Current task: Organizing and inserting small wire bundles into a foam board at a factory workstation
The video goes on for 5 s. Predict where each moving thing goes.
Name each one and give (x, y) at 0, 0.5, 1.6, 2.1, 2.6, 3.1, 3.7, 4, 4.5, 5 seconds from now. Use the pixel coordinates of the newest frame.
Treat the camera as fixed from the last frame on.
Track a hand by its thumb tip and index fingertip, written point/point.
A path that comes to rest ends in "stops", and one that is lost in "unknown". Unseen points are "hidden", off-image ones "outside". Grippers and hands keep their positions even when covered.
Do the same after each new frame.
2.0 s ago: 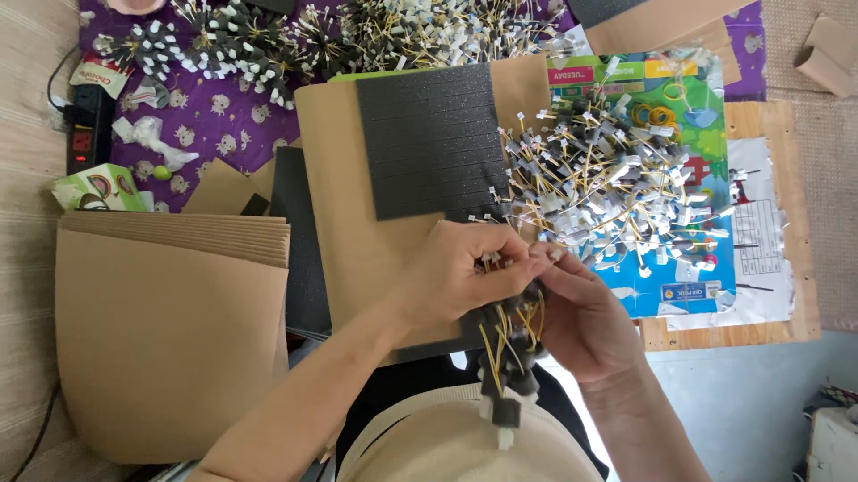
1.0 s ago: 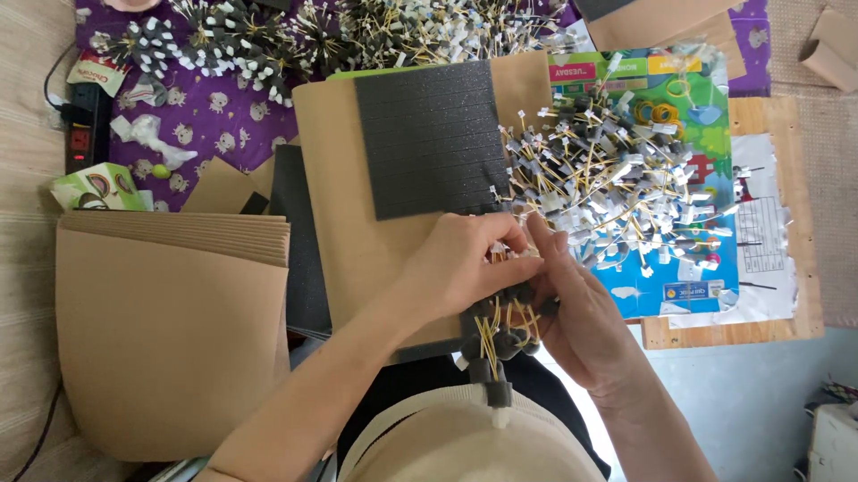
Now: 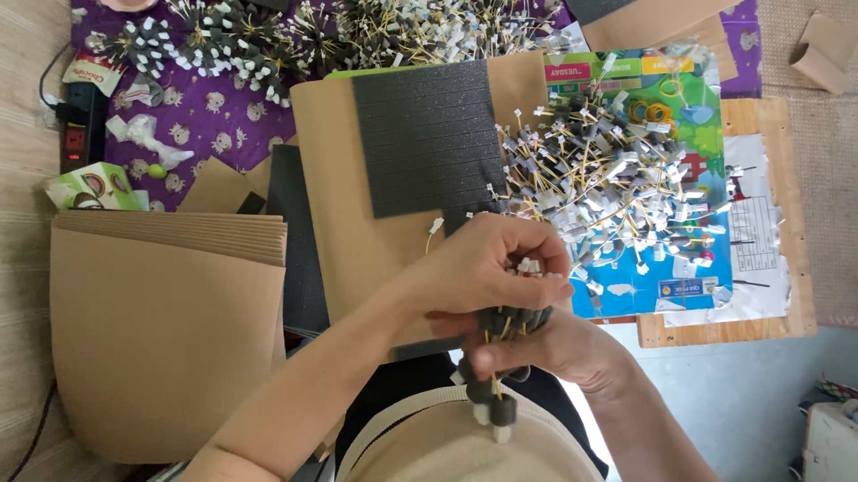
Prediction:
bundle of foam-wrapped wires: (507, 335) (520, 316) (529, 321) (524, 300) (521, 299) (502, 309) (525, 319) (533, 334) (517, 270) (499, 262)
yellow wire with white connectors: (428, 252) (428, 252) hidden (427, 258) (456, 278) (439, 270) (466, 296) (481, 286) (444, 251) (424, 234)
dark gray foam strip: hidden hidden hidden (424, 346) (435, 353) (445, 360) (442, 353) (454, 336) (382, 301) (388, 329)
left hand: (566, 291)/(563, 278) (528, 268)/(529, 229) (535, 264)/(530, 246) (434, 270)/(424, 273) (441, 327)/(434, 321) (459, 365)/(448, 359) (465, 320)/(449, 279) (476, 303)/(473, 284) (389, 265)/(392, 254) (405, 301)/(409, 281)
right hand: (473, 376)/(461, 346) (495, 309)/(479, 300) (489, 307)/(480, 323) (496, 268)/(491, 253) (495, 279)/(493, 280) (475, 283)/(475, 288) (490, 294)/(486, 285) (508, 300)/(504, 288) (490, 251)/(492, 247) (475, 257)/(472, 259)

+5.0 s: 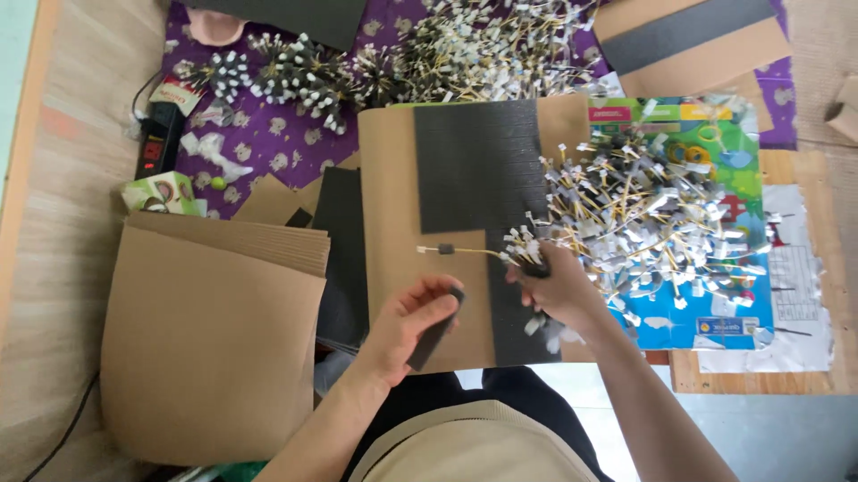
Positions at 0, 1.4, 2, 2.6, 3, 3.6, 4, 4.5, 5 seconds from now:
bundle of foam-wrapped wires: (538, 281) (594, 360) (581, 383) (611, 364) (621, 372) (619, 372) (612, 373) (612, 361) (664, 350)
yellow wire with white connectors: (466, 250) (520, 283) (487, 340) (546, 344) (511, 297) (493, 308) (484, 342) (578, 353) hidden
dark gray foam strip: (434, 331) (521, 343) (519, 326) (557, 335) (561, 323) (552, 324) (549, 334) (560, 395) hidden
left hand: (454, 304)/(457, 288) (552, 304)/(520, 299) (539, 290)/(544, 286) (563, 362)/(573, 352) (544, 333)/(564, 303) (551, 356)/(555, 300) (558, 361)/(561, 321) (579, 391)/(563, 398) (546, 269)/(561, 250)
right hand: (515, 274)/(512, 277) (554, 324)/(558, 317) (541, 383)/(543, 363) (571, 331)/(576, 327) (587, 342)/(591, 329) (577, 335)/(576, 324) (572, 332)/(566, 334) (591, 316)/(568, 297) (643, 300)/(628, 296)

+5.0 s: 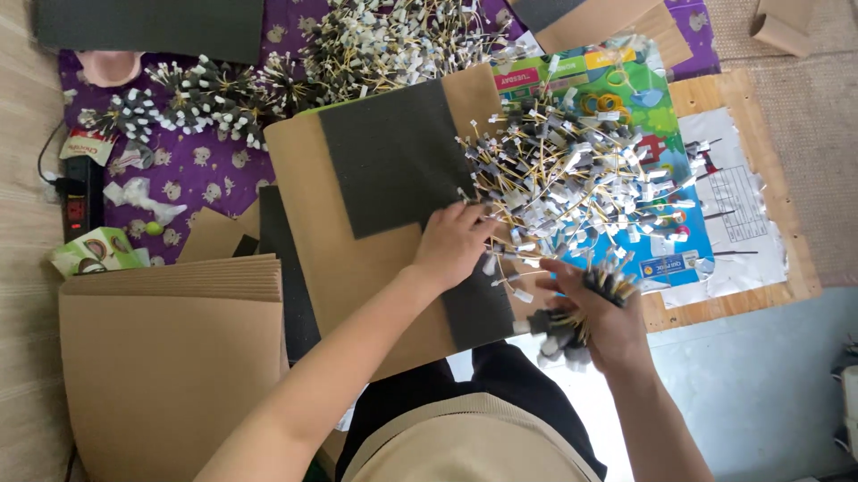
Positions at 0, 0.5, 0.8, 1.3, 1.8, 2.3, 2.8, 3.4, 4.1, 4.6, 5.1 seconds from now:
bundle of foam-wrapped wires: (587, 309) (521, 299) (463, 312) (441, 317) (489, 328) (491, 325) (519, 315) (525, 321) (522, 336) (520, 344) (514, 348)
small bunch of yellow wires: (499, 252) (407, 283) (360, 290) (343, 305) (390, 302) stops
yellow wire with white connectors: hidden hidden (496, 262) (496, 262) (496, 262) (496, 262) (479, 250) (479, 214) (465, 252) (477, 256) (473, 269)
dark gray foam strip: hidden hidden hidden hidden (449, 223) (458, 217) (431, 263) (437, 275) (442, 271) (456, 300) (458, 317)
left hand: (482, 248)/(492, 227) (391, 279)/(402, 271) (389, 293)/(395, 291) (408, 292)/(404, 286) (436, 254)/(419, 230) (454, 238)/(455, 218) (422, 254)/(414, 218) (453, 292)/(444, 273) (440, 303)/(459, 304) (453, 299)/(461, 296) (454, 296)/(461, 293)
right hand: (558, 265)/(549, 263) (497, 299)/(499, 278) (438, 314)/(441, 293) (404, 303)/(420, 312) (457, 336)/(463, 274) (461, 337)/(461, 276) (490, 289)/(489, 285) (501, 292)/(490, 287) (481, 344)/(488, 313) (483, 341)/(487, 318) (491, 345)/(484, 310)

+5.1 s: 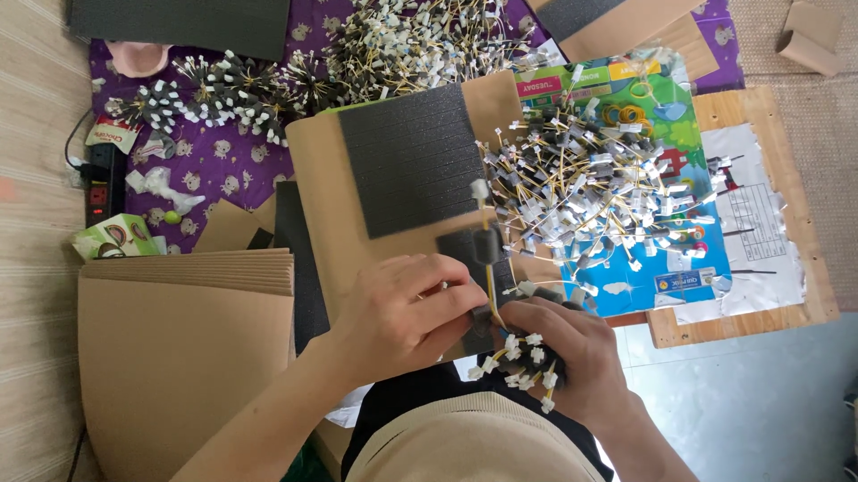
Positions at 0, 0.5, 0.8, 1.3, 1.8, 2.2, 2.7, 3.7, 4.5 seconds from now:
bundle of foam-wrapped wires: (530, 356) (537, 354) (534, 338) (555, 337) (556, 341) (569, 330) (544, 337) (538, 329) (545, 329)
yellow wire with white connectors: (489, 274) (505, 262) (513, 249) (480, 253) (484, 268) (489, 276) (477, 274) (472, 265) (473, 265)
dark gray foam strip: (477, 321) (485, 315) (477, 306) (478, 299) (490, 300) (483, 314) (448, 291) (460, 307) (465, 316)
left hand: (474, 301)/(481, 298) (477, 300)/(479, 295) (472, 294)/(474, 288) (478, 310)/(474, 308) (497, 296)/(494, 310) (496, 301)/(493, 315) (445, 245)/(460, 272) (494, 274)/(485, 305) (499, 279)/(490, 312)
right hand: (506, 351)/(501, 316) (509, 335)/(511, 324) (498, 333)/(507, 313) (515, 315)/(508, 295) (514, 323)/(506, 280) (522, 301)/(513, 286) (515, 309)/(510, 293) (505, 298)/(517, 303) (511, 295)/(528, 295)

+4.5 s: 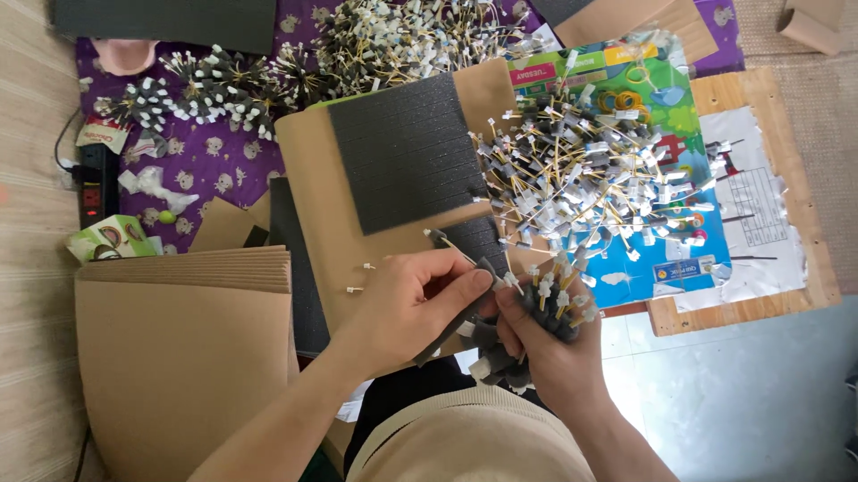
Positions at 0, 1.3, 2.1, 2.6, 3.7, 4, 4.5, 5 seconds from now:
bundle of foam-wrapped wires: (539, 325) (544, 339) (545, 341) (549, 338) (568, 326) (564, 326) (550, 335) (547, 322)
yellow wire with white connectors: (466, 260) (431, 271) (463, 324) (453, 319) (456, 262) (442, 271) (420, 310) (506, 306)
dark gray foam strip: (456, 315) (492, 296) (477, 304) (472, 289) (499, 287) (495, 295) (491, 308) (488, 371)
left hand: (489, 276)/(482, 310) (461, 293)/(474, 285) (472, 287)/(482, 260) (469, 238)/(476, 228) (499, 329)/(509, 317) (495, 319)/(516, 280) (498, 332)/(504, 284) (514, 339)/(483, 384)
right hand: (503, 292)/(521, 291) (515, 300)/(505, 301) (498, 321)/(506, 326) (498, 326)/(503, 327) (529, 304)/(529, 293) (519, 302)/(522, 295) (520, 296)/(513, 305) (531, 279)/(506, 264)

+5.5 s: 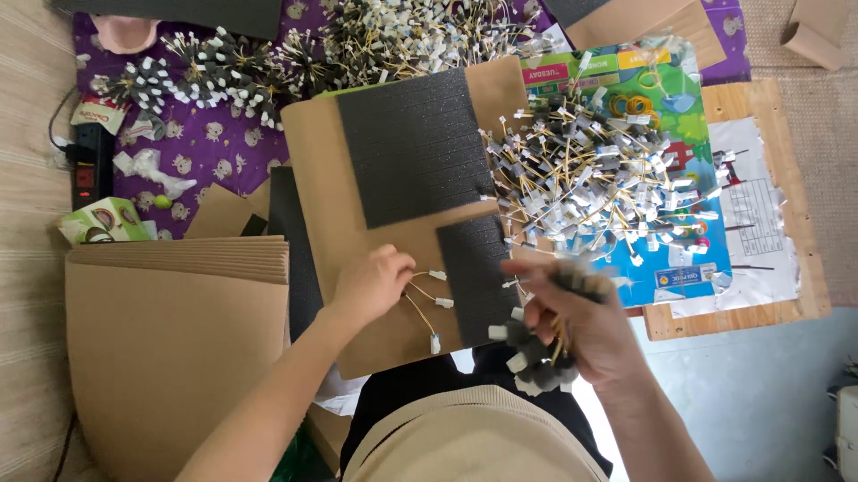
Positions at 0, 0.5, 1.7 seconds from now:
bundle of foam-wrapped wires: (560, 325) (484, 310) (507, 328)
small bunch of yellow wires: (413, 291) (419, 296) (424, 307)
left hand: (409, 277)/(410, 274) (438, 274)/(428, 275) (452, 256)/(442, 219)
right hand: (531, 277)/(516, 273) (448, 283)/(454, 290) (477, 318)/(479, 275)

